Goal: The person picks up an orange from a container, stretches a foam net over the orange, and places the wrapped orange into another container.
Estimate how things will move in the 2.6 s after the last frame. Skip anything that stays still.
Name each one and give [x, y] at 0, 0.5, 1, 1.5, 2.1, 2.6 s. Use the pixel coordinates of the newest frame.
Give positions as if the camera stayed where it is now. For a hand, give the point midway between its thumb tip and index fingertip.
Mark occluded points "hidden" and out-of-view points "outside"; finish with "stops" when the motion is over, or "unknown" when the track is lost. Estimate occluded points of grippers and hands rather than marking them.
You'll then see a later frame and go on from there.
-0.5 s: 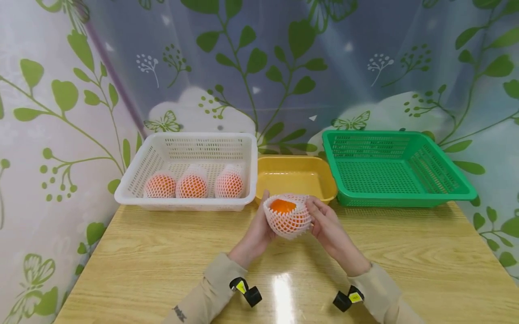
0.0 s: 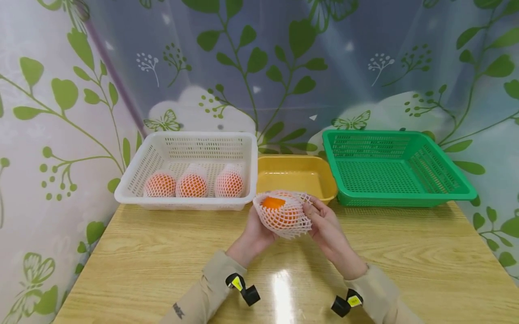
orange in white foam net: [282, 213] [284, 209] [297, 197] [289, 201] [222, 160] [207, 171]
left hand: [277, 194] [278, 190] [281, 186] [288, 191] [228, 157] [210, 165]

